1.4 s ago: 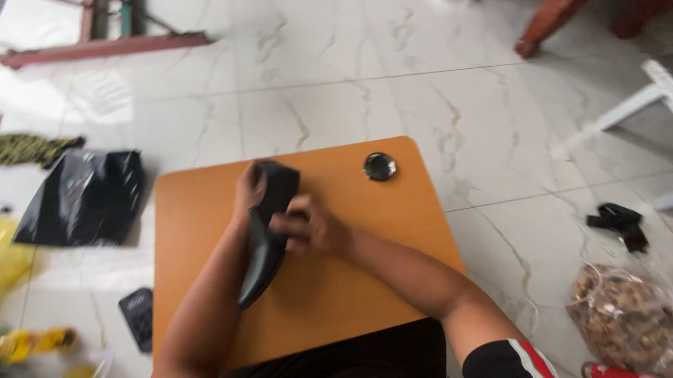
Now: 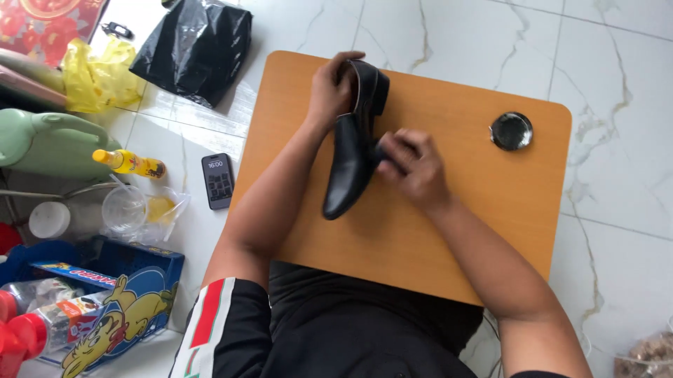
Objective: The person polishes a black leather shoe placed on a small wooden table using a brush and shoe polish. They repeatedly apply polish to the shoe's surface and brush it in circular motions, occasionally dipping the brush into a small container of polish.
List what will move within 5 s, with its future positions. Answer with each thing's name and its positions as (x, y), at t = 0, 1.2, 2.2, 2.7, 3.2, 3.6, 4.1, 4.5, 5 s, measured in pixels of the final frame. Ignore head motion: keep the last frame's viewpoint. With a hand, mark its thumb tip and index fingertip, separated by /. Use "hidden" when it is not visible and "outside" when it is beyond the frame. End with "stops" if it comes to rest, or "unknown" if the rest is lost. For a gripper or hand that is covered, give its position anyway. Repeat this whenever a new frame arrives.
black leather shoe: (353, 142) (379, 108) (390, 141) stops
black shoe brush: (387, 158) (472, 108) (422, 140) (441, 121) (435, 124) (432, 125) stops
left hand: (351, 74)/(364, 60) (336, 84)/(318, 51) (371, 98)/(367, 101) (380, 114)/(391, 112) (373, 116)/(389, 114) (380, 120)/(389, 114) stops
right hand: (390, 147)/(403, 154) (467, 114)/(483, 113) (409, 150)/(426, 138) (433, 126)/(448, 117) (419, 137)/(411, 131) (411, 149)/(408, 138) (408, 154)/(408, 143) stops

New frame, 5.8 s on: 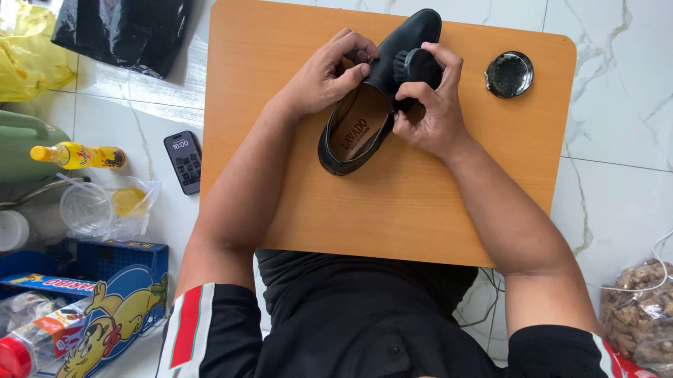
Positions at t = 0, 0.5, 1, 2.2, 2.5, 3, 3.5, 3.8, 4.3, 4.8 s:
black shoe brush: (419, 72) (431, 66) (426, 70) (422, 68) (425, 68) (422, 72) (427, 69) (424, 72) (426, 69) (419, 73)
left hand: (366, 67)/(374, 59) (365, 67)/(373, 59) (365, 61)/(369, 54) (366, 62)/(372, 49) (366, 58)/(373, 47) (366, 55)/(373, 46) (366, 54)/(375, 45) stops
right hand: (397, 107)/(397, 96) (411, 96)/(406, 82) (395, 90)/(406, 83) (401, 84)/(403, 84) (396, 89)/(401, 84) (397, 87)/(401, 82) (400, 88)/(402, 85) (398, 88)/(401, 84) (399, 87)/(401, 78) (400, 93)/(391, 84)

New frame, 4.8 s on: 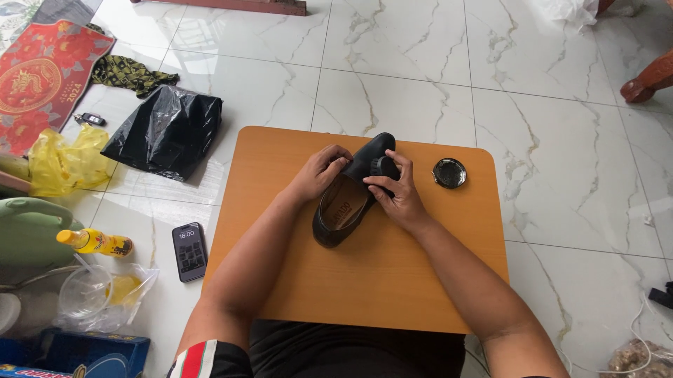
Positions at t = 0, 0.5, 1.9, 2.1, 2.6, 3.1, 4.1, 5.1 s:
black leather shoe: (353, 189) (354, 190) (353, 191) (353, 191) (353, 187) (352, 186) (363, 213) (362, 224)
black shoe brush: (384, 172) (385, 170) (387, 173) (386, 173) (389, 170) (384, 164) (385, 190) (393, 203)
left hand: (345, 159)/(351, 156) (346, 160)/(351, 158) (346, 160)/(350, 157) (347, 160)/(350, 157) (347, 158)/(351, 157) (358, 129)/(360, 132) (386, 170)/(379, 150) (372, 173)/(361, 154)
right hand: (372, 186)/(365, 180) (372, 187)/(372, 184) (372, 183)/(373, 180) (373, 183)/(374, 181) (372, 183)/(375, 182) (369, 178)/(372, 178) (382, 194)/(382, 177) (380, 216)/(376, 210)

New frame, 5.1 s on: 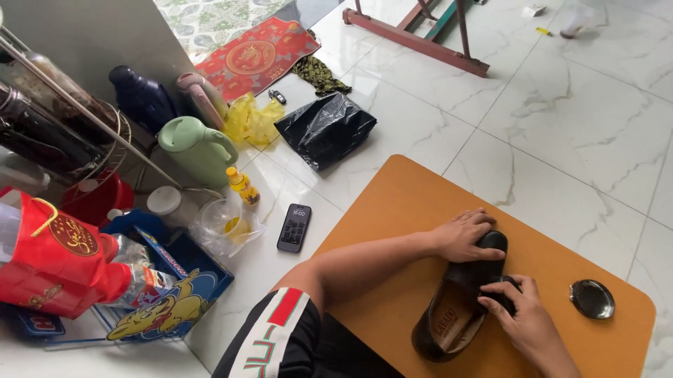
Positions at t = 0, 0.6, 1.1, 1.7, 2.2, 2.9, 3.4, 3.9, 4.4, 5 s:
black leather shoe: (463, 296) (461, 292) (456, 292) (452, 298) (461, 276) (463, 246) (467, 263) (465, 269) (460, 280) (456, 285)
black shoe brush: (506, 295) (504, 290) (510, 275) (529, 263) (510, 279) (497, 281) (509, 266) (501, 275) (488, 283) (517, 267)
left hand: (501, 254)/(493, 229) (505, 250)/(497, 225) (501, 237)/(494, 232) (494, 232)/(495, 237) (492, 217)/(489, 216) (480, 184)/(472, 180) (494, 201)/(484, 197) (498, 213)/(488, 207) (507, 230)/(497, 224) (502, 227)/(498, 229)
right hand: (484, 299)/(482, 290) (486, 292)/(490, 285) (506, 272)/(517, 257) (528, 265)/(532, 249) (515, 277)/(513, 268) (500, 277)/(503, 261) (502, 265)/(506, 248) (491, 277)/(501, 255) (480, 282)/(487, 262) (501, 266)/(508, 249)

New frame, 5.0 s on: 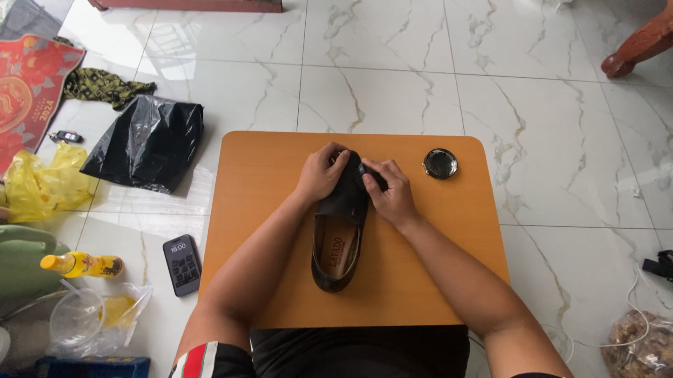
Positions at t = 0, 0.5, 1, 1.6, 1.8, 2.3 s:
black shoe brush: (371, 176) (355, 209) (363, 188) (345, 210) (370, 163) (354, 184)
right hand: (360, 183)/(357, 165) (351, 212)/(346, 190) (352, 201)/(349, 181) (340, 222)/(332, 203) (362, 177)/(363, 153) (353, 198)/(349, 176)

